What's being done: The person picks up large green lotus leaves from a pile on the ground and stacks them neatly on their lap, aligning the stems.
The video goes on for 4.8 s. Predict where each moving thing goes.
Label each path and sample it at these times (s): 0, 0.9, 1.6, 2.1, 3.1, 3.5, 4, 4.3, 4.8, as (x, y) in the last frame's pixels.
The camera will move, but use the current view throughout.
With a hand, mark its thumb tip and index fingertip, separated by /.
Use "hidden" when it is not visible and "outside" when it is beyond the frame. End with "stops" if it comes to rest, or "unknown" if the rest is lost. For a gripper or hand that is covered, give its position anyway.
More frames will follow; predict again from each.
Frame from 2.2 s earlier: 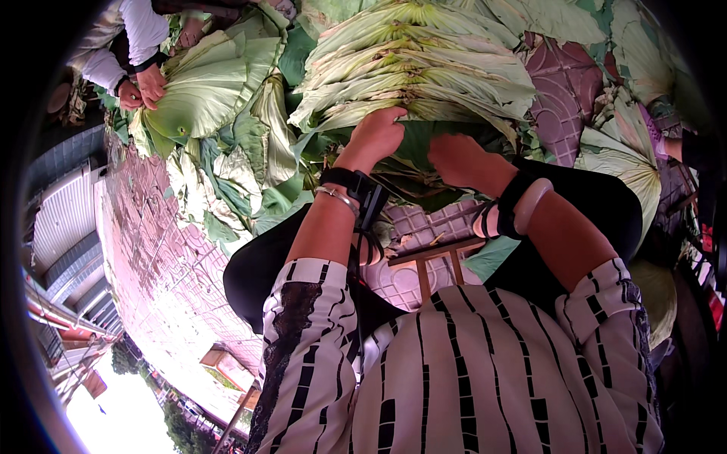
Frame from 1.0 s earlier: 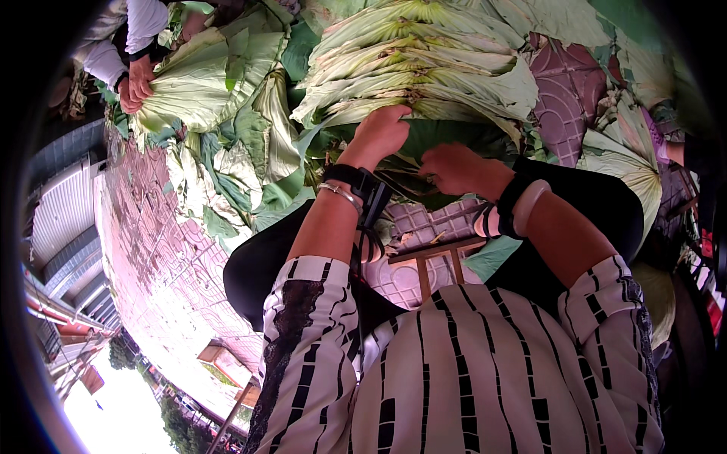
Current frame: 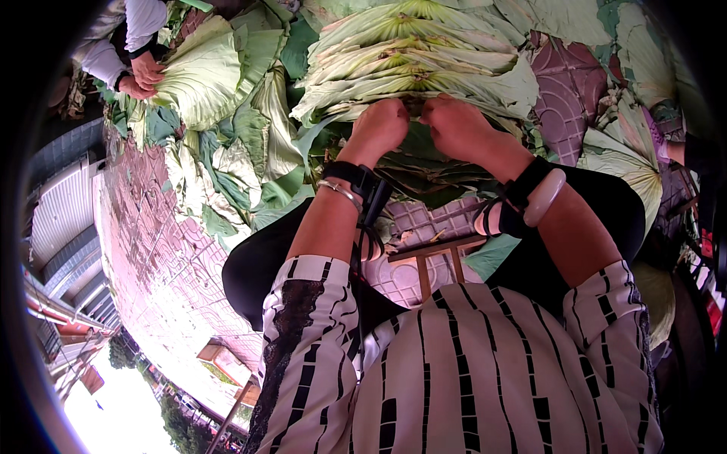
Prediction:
left hand: (397, 120)/(401, 116) (401, 129)/(405, 111) (398, 128)/(404, 110) (400, 127)/(405, 109) (401, 131)/(408, 111) (403, 129)/(410, 111) (406, 127)/(412, 119) (406, 128)/(416, 113) (405, 124)/(414, 107)
right hand: (437, 127)/(429, 123) (465, 166)/(466, 164) (460, 163)/(461, 160) (462, 168)/(459, 163) (442, 182)/(441, 177) (437, 167)/(436, 161) (432, 127)/(433, 123) (429, 136)/(426, 129) (445, 185)/(447, 183)

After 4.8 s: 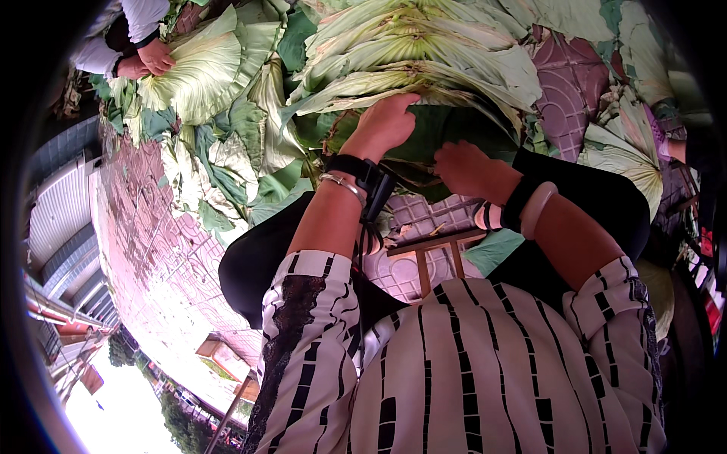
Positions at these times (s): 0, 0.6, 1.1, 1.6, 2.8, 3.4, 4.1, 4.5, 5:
right hand: (447, 178)/(449, 177) (445, 128)/(445, 120) (444, 112)/(446, 108) (451, 141)/(453, 135) (447, 122)/(449, 118) (448, 166)/(447, 161) (447, 189)/(448, 186) (437, 139)/(434, 137) (442, 116)/(436, 108)

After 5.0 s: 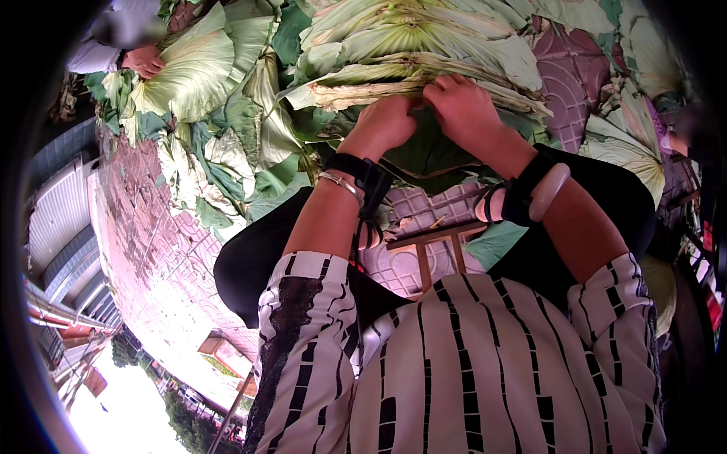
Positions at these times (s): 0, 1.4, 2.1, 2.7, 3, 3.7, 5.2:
left hand: (407, 113)/(414, 103) (407, 105)/(416, 91) (402, 104)/(413, 90) (400, 103)/(408, 89) unknown
right hand: (442, 106)/(435, 98) (422, 160)/(425, 150) (427, 103)/(427, 94) (445, 190)/(435, 184) (445, 184)/(434, 173) (441, 112)/(438, 109) (450, 175)/(445, 168)

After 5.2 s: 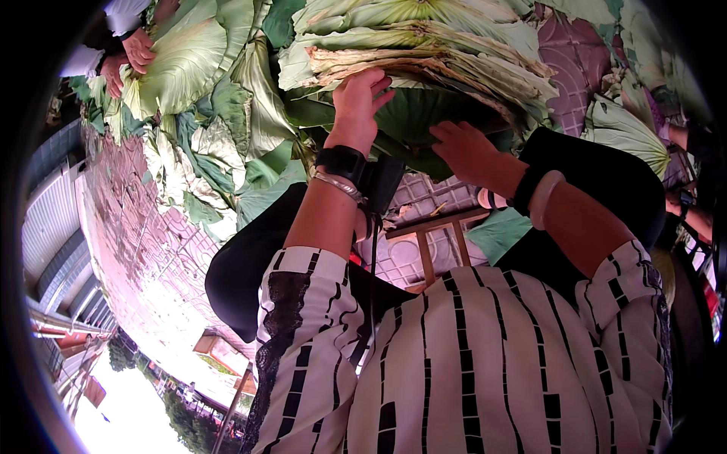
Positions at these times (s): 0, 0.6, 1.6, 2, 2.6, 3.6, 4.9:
stack of folded lotus leaves: (416, 54) (414, 54) (422, 52) (421, 54) (423, 60) (433, 61) (446, 58)
left hand: (379, 71)/(379, 68) (375, 66)/(379, 66) (392, 105)/(395, 111) (413, 104)/(413, 107) (412, 85)/(417, 77) (399, 77)/(411, 76) (376, 111)/(387, 117)
right hand: (453, 161)/(447, 154) (441, 150)/(439, 146) (447, 91)/(436, 85) (447, 86)/(437, 83) (455, 140)/(449, 132) (457, 136)/(456, 132) (453, 116)/(447, 109)

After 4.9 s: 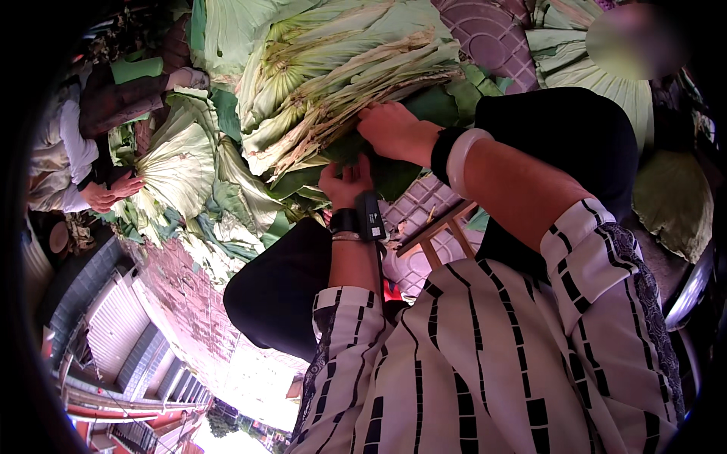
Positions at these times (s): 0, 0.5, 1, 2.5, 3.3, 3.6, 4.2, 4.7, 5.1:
stack of folded lotus leaves: (346, 93) (345, 91) (345, 101) (338, 99) (341, 98) (337, 99) (335, 105) (331, 109) (334, 111)
left hand: (329, 161)/(344, 159) (302, 147)/(323, 142) (355, 170)/(352, 164) (354, 200)/(364, 202) (314, 153)/(320, 151) (311, 149)/(317, 147) (340, 194)/(339, 194) (344, 181)/(345, 185) (311, 167)/(316, 161)
right hand: (379, 139)/(373, 134) (392, 157)/(383, 148) (386, 143)/(365, 130) (375, 141)/(364, 132) (377, 141)/(374, 137) (359, 167)/(360, 156) (367, 143)/(350, 136) (367, 147)/(349, 138) (345, 162)/(348, 156)

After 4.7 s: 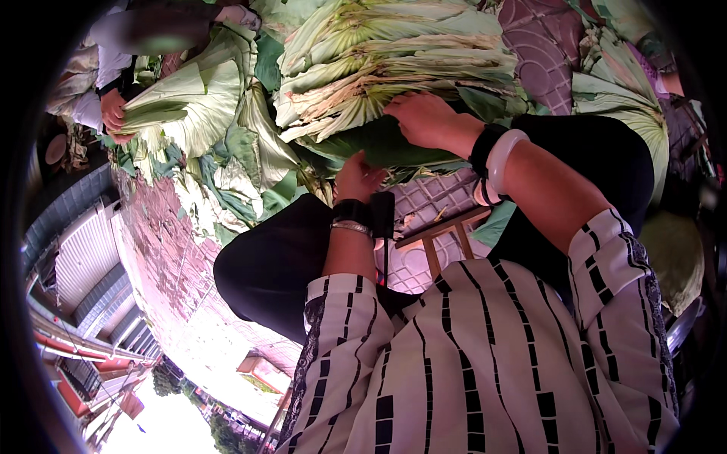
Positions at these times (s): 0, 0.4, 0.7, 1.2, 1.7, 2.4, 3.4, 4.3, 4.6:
stack of folded lotus leaves: (384, 79) (386, 83) (385, 88) (379, 85) (385, 85) (385, 87) (387, 80) (382, 81) (404, 80)
left hand: (370, 155)/(368, 160) (343, 131)/(349, 127) (342, 129)/(347, 129) (370, 170)/(363, 164) (353, 145)/(360, 143) (340, 130)/(347, 128) (350, 138)/(363, 138) (380, 173)/(378, 176) (392, 155)/(391, 154)
right hand: (407, 126)/(391, 113) (384, 133)/(388, 128) (395, 152)/(389, 143) (389, 135)/(371, 123) (393, 139)/(377, 125) (404, 149)/(390, 138) (402, 140)/(384, 127) (401, 139)/(387, 128) (419, 138)/(411, 131)

